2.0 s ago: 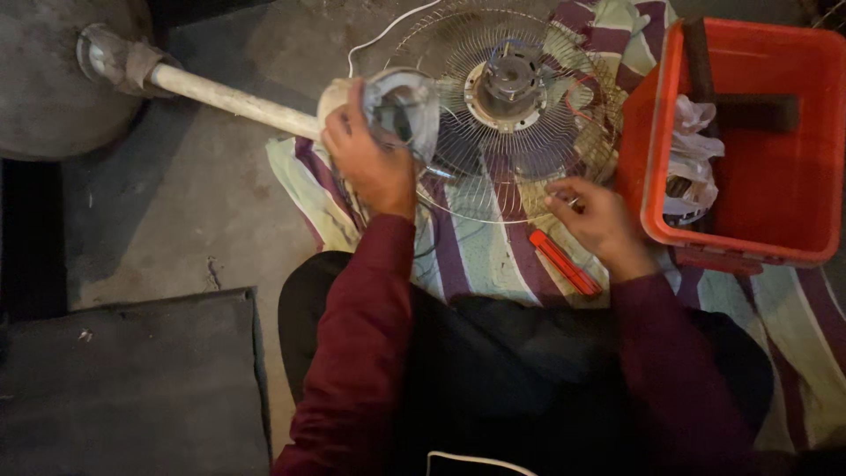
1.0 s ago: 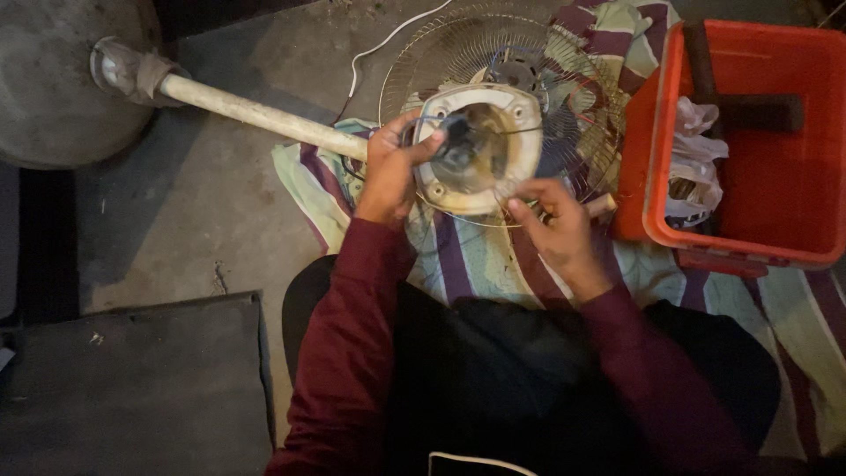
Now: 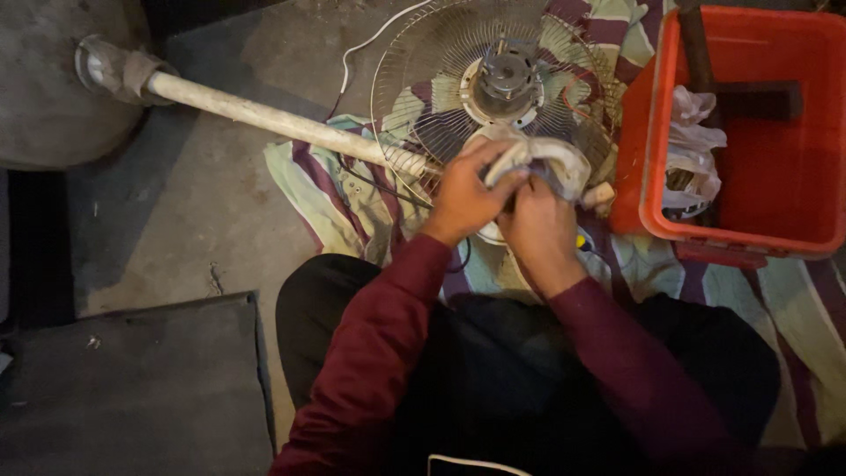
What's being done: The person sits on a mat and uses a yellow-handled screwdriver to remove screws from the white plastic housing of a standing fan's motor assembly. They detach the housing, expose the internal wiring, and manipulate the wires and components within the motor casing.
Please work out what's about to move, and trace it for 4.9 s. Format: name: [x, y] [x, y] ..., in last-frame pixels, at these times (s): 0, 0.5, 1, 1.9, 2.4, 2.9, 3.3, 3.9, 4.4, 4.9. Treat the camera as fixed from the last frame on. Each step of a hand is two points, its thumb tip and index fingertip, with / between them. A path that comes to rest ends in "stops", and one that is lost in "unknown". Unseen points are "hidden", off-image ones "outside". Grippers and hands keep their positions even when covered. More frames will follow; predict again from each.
white plastic fan motor housing: [529, 172] [532, 193] [520, 198] [516, 199] [514, 198] [510, 189] [504, 169] [485, 139] [453, 112] [477, 129]
yellow-handled screwdriver: [583, 242] hidden hidden hidden hidden hidden hidden [555, 232] [555, 237] [610, 241]
left hand: [525, 178]/[521, 142] [484, 142]/[478, 130] [486, 148]/[504, 157] [484, 147]/[508, 162] [482, 149]/[503, 163] [470, 140]/[495, 150] [450, 131]/[484, 136] [415, 122]/[442, 115] [382, 125]/[405, 106] [391, 124]/[418, 109]
right hand: [505, 209]/[520, 191] [511, 185]/[509, 176] [522, 185]/[512, 169] [503, 200]/[505, 172] [499, 202]/[501, 174] [512, 202]/[513, 175] [514, 184]/[529, 173] [573, 148]/[576, 149] [560, 174]/[554, 178] [562, 205]/[545, 182]

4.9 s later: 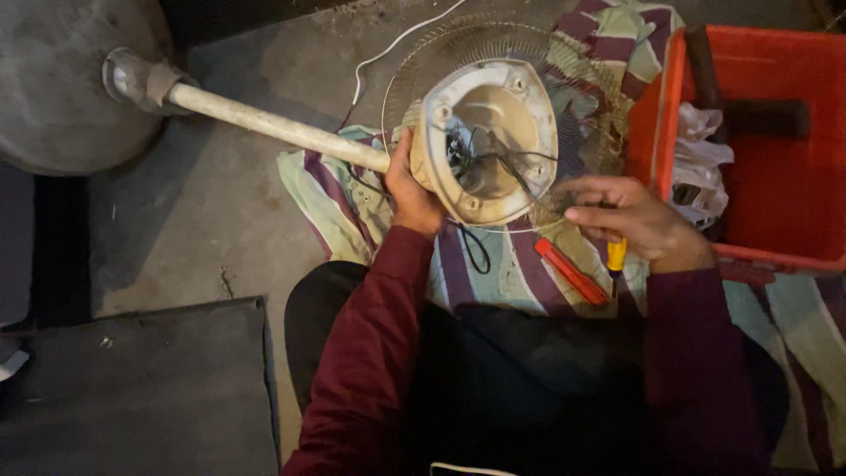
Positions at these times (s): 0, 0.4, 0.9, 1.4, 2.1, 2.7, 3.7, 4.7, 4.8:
white plastic fan motor housing: [485, 141] [507, 173] [521, 174] [511, 170] stops
yellow-handled screwdriver: [616, 254] [642, 252] [582, 251] [572, 245] [524, 189] [531, 178] [537, 176] [534, 173] [530, 174]
left hand: [402, 135]/[428, 121] [431, 137]/[466, 134] [450, 133]/[468, 132] [483, 156]/[477, 128] stops
right hand: [568, 217]/[552, 194] [598, 172]/[584, 165] [556, 168]/[552, 174] [580, 148]/[594, 135] [524, 174]/[535, 153] [541, 186]/[546, 166] [543, 180]/[550, 165] [540, 176]/[546, 162] [536, 176]/[542, 162]

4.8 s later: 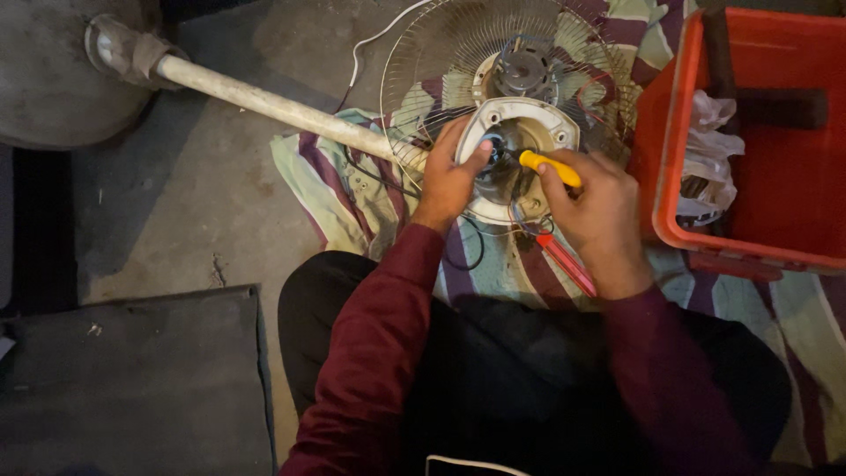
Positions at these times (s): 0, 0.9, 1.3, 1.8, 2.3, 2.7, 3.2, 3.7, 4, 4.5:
yellow-handled screwdriver: [538, 164] [528, 176] [540, 181] [538, 178] [542, 172] [540, 168] [537, 171] [542, 166] [548, 161] [557, 147]
left hand: [487, 144]/[482, 117] [484, 141]/[475, 114] [488, 153]/[479, 119] [487, 157]/[479, 120] [476, 165]/[479, 120] stops
right hand: [544, 166]/[551, 150] [526, 184]/[527, 158] [538, 185]/[542, 163] [537, 185]/[542, 162] [544, 167]/[576, 143] [545, 163]/[563, 155] [538, 181]/[549, 159] [548, 173]/[557, 153] [559, 167]/[567, 150] [564, 159]/[577, 139]

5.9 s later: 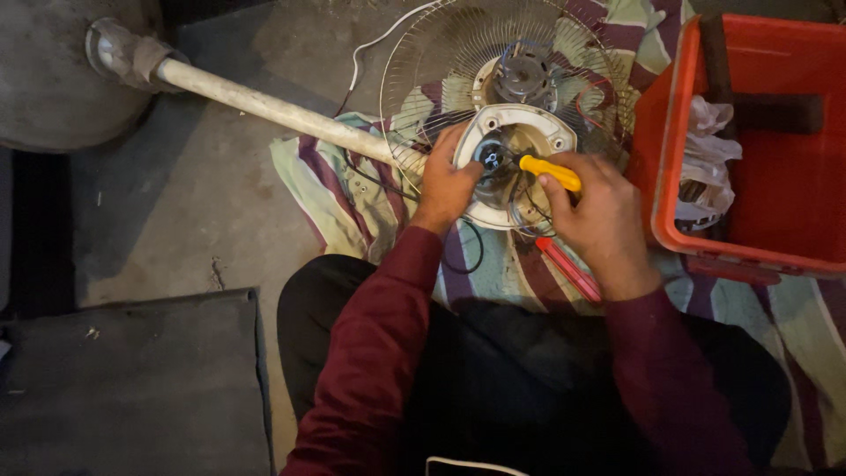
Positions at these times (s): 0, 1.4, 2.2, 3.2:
white plastic fan motor housing: [513, 164] [511, 163] [512, 163] [410, 106]
yellow-handled screwdriver: [539, 168] [535, 172] [529, 176] [627, 148]
left hand: [475, 165]/[478, 124] [475, 166]/[478, 123] [476, 167]/[478, 126] [381, 124]/[351, 83]
right hand: [543, 176]/[556, 156] [540, 171]/[554, 160] [518, 182]/[533, 164] [694, 131]/[673, 131]

